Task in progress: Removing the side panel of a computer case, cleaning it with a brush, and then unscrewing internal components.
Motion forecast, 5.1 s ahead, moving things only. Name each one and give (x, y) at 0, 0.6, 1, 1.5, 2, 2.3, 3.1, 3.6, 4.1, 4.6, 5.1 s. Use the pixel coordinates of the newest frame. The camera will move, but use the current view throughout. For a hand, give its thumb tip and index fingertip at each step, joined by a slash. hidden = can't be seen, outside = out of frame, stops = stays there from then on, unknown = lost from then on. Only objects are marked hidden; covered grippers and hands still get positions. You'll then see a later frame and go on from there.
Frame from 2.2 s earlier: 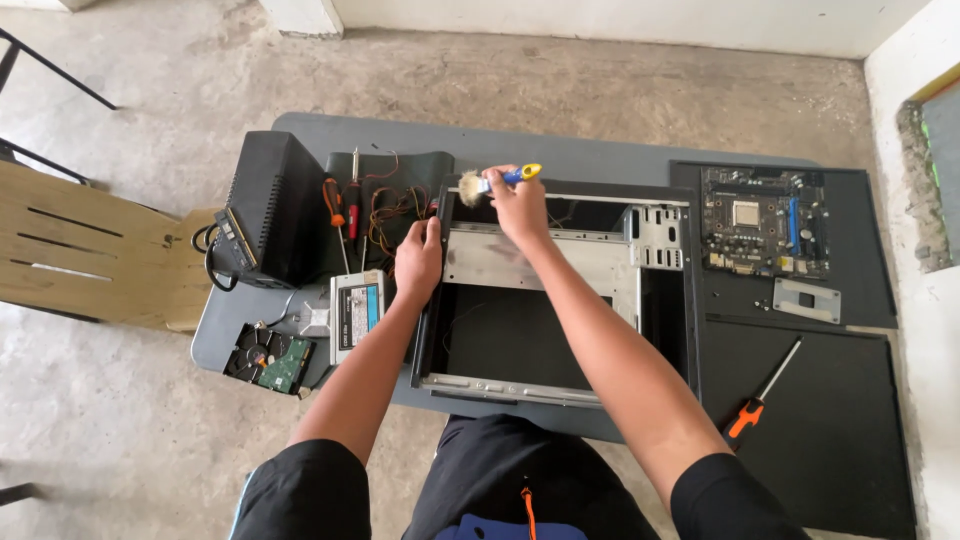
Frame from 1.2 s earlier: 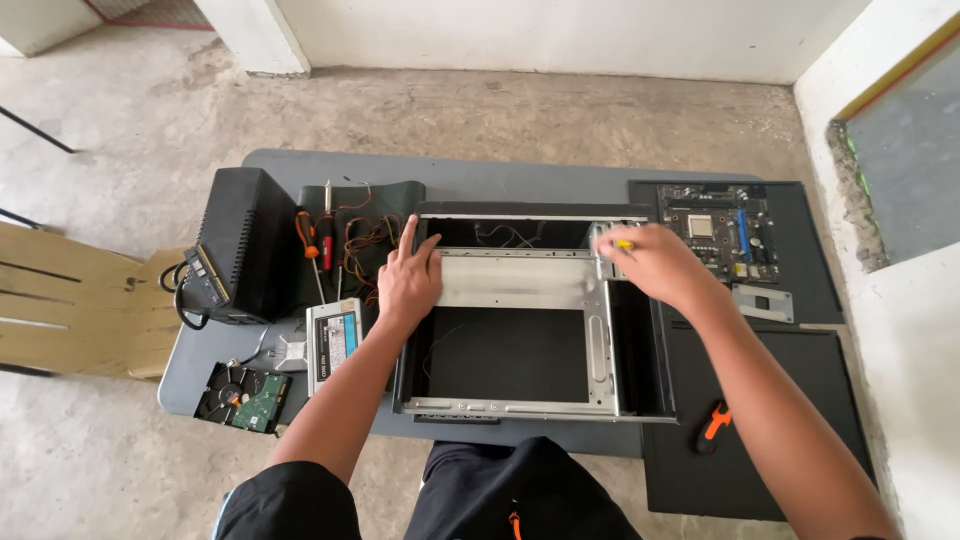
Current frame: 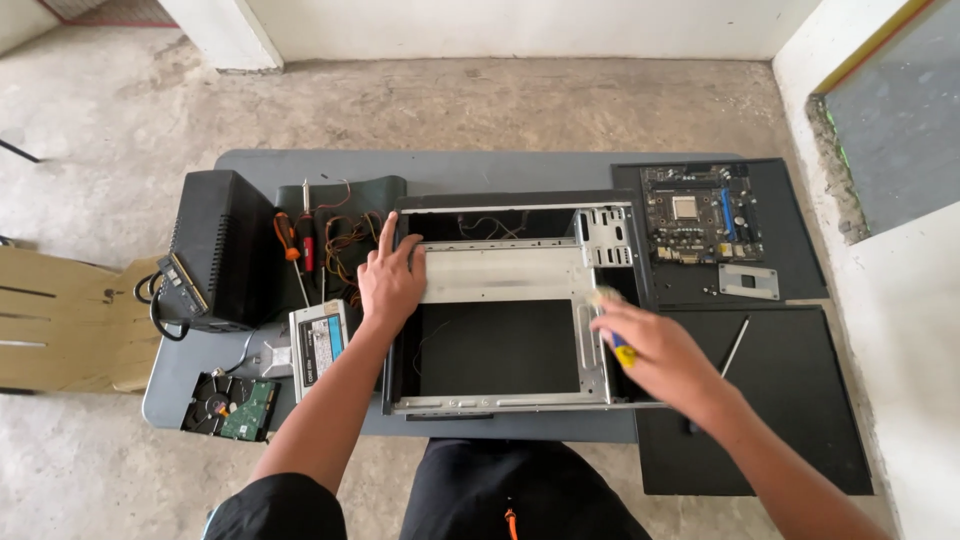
paintbrush with blue and yellow handle: (612, 328) (719, 366) (680, 396) stops
long screwdriver with orange and black handle: (725, 374) (725, 374) (743, 374) (782, 353) (677, 275) (673, 262) (673, 253) (667, 255) (661, 254) (652, 258) (654, 262)
left hand: (421, 249)/(420, 238) (458, 272)/(431, 247) (458, 268)/(431, 249) (476, 265)/(465, 230) (601, 218)/(610, 192) (613, 218)/(610, 193) stops
right hand: (623, 348)/(598, 339) (696, 368)/(711, 356) (705, 378)/(747, 383) (727, 389)/(730, 380) (637, 303)/(628, 294) (635, 299)/(626, 289) (636, 299)/(625, 292) (637, 299)/(625, 291) (640, 300)/(623, 292) (616, 305)/(621, 298) (633, 303)/(606, 293)

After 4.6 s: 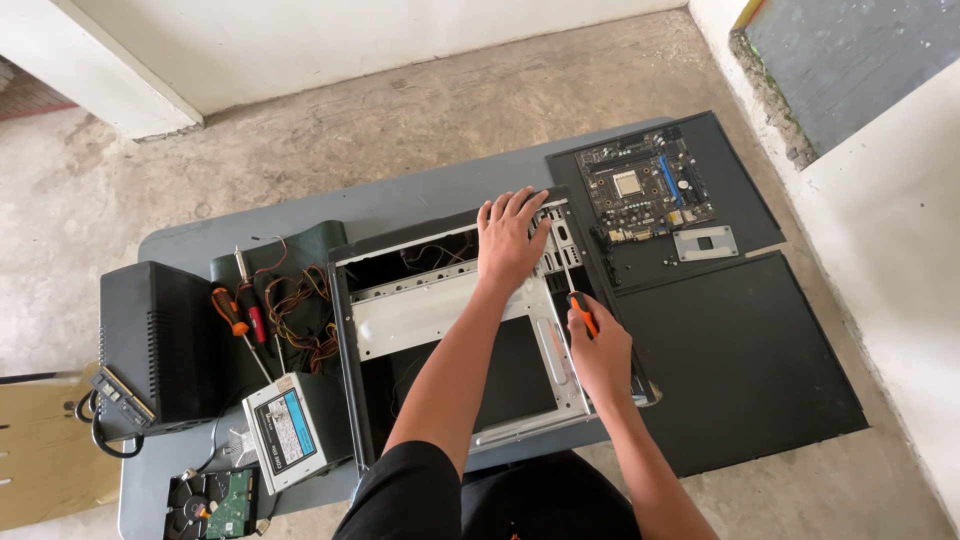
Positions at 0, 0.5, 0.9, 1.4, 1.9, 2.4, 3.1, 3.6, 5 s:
left hand: (548, 220)/(546, 195) (555, 219)/(547, 195) (551, 219)/(544, 195) (553, 218)/(544, 195) (554, 220)/(544, 195) (555, 218)/(546, 195) (556, 221)/(546, 195) (543, 223)/(544, 195) (561, 233)/(515, 200)
right hand: (572, 312)/(578, 301) (590, 305)/(563, 298) (576, 304)/(573, 302) (586, 305)/(578, 298) (586, 305)/(577, 298) (604, 295)/(576, 294) (588, 300)/(594, 290) (581, 318)/(594, 297) (590, 309)/(602, 296)

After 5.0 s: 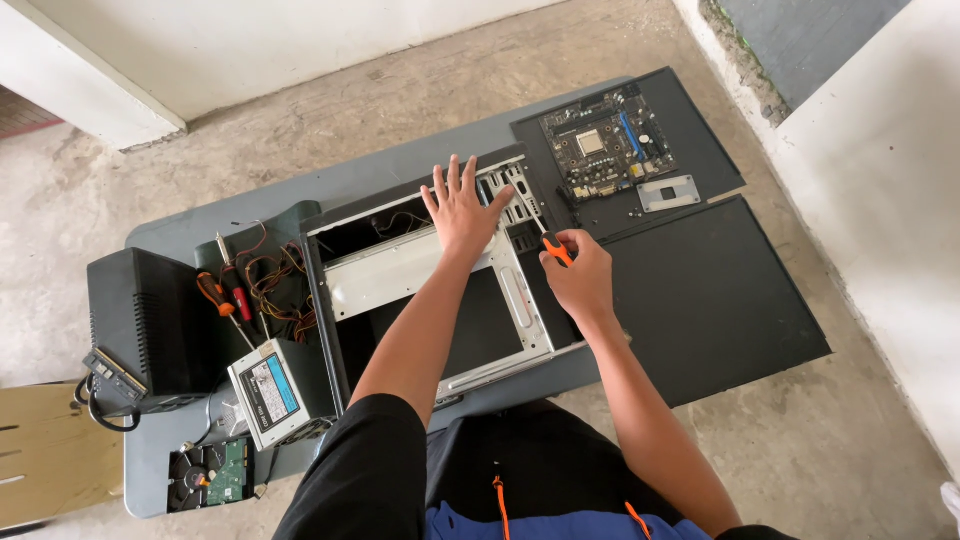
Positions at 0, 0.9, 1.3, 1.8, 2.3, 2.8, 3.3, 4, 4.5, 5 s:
left hand: (516, 186)/(473, 160) (514, 185)/(473, 162) (518, 186)/(473, 160) (519, 186)/(473, 161) (518, 186)/(472, 161) (518, 187)/(473, 162) (520, 188)/(474, 163) (544, 207)/(519, 221) (534, 200)/(531, 213) (533, 198)/(531, 211)
right hand: (546, 254)/(558, 241) (535, 253)/(538, 254) (543, 252)/(548, 251) (544, 248)/(547, 251) (550, 241)/(538, 255) (544, 243)/(546, 251) (543, 241)/(535, 255) (547, 258)/(549, 236) (561, 251)/(562, 252) (565, 252)/(557, 264)

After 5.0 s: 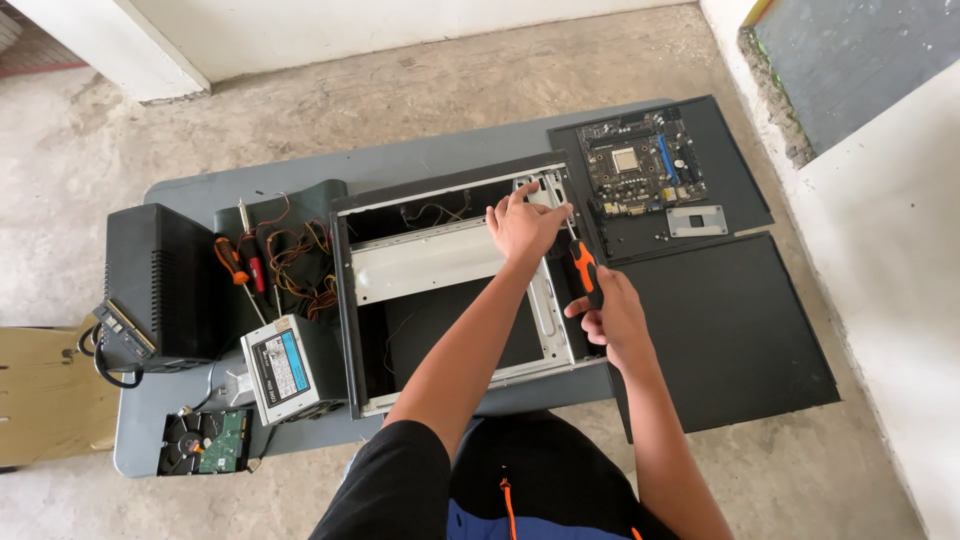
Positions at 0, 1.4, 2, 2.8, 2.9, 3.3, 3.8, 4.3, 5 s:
right hand: (601, 266)/(588, 277) (580, 258)/(600, 268) (608, 263)/(590, 268) (578, 275)/(607, 242) (593, 262)/(603, 251) (576, 275)/(601, 252) (581, 274)/(601, 252) (595, 267)/(596, 258) (599, 267)/(593, 262)

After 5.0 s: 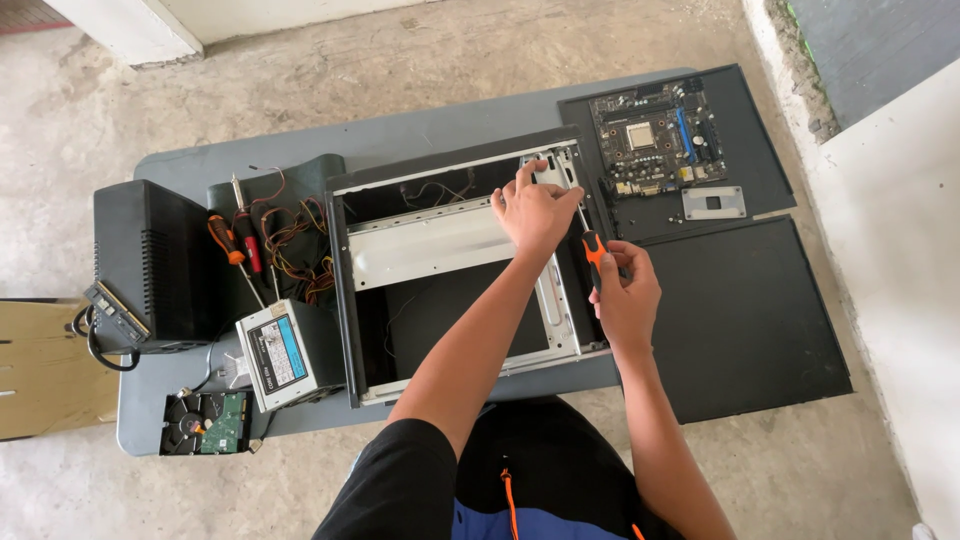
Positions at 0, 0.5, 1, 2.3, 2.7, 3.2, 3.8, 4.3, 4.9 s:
long screwdriver with orange and black handle: (588, 233) (590, 231) (590, 232) (589, 233) (593, 240) (582, 272) (492, 277) (478, 261) (476, 255)
left hand: (579, 192)/(574, 198) (579, 191)/(575, 198) (579, 191)/(573, 195) (577, 191)/(574, 200) (582, 185)/(576, 206) (478, 141)/(500, 148) (378, 158)/(392, 177) (466, 202)/(454, 200) (460, 198)/(454, 193)
right hand: (610, 257)/(604, 251) (611, 257)/(604, 251) (610, 257)/(606, 252) (596, 258)/(602, 249) (605, 261)/(606, 253) (600, 300)/(598, 287) (501, 299)/(485, 302) (485, 276)/(471, 283) (487, 270)/(469, 276)

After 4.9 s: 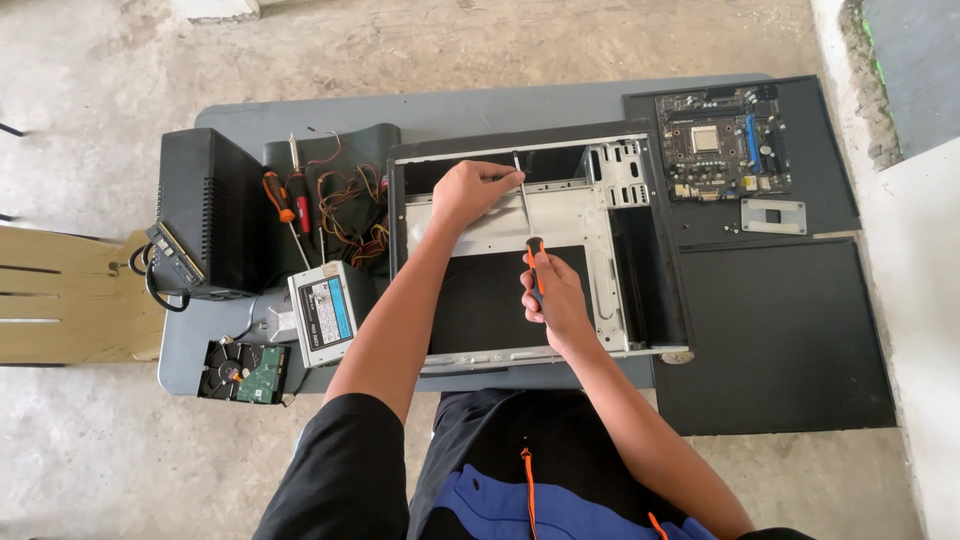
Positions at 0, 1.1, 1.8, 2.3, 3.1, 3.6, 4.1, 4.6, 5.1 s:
left hand: (523, 180)/(514, 174) (524, 176)/(515, 182) (526, 175)/(519, 178) (524, 176)/(518, 177) (524, 174)/(518, 175) (525, 175)/(519, 186) (531, 180)/(518, 191) (519, 186)/(500, 209) (518, 185)/(492, 215)
right hand: (542, 255)/(521, 260) (523, 252)/(512, 259) (533, 252)/(517, 258) (533, 252)/(516, 259) (543, 246)/(520, 254) (547, 256)/(510, 266) (537, 240)/(518, 266) (521, 249)/(523, 264) (523, 252)/(524, 268)

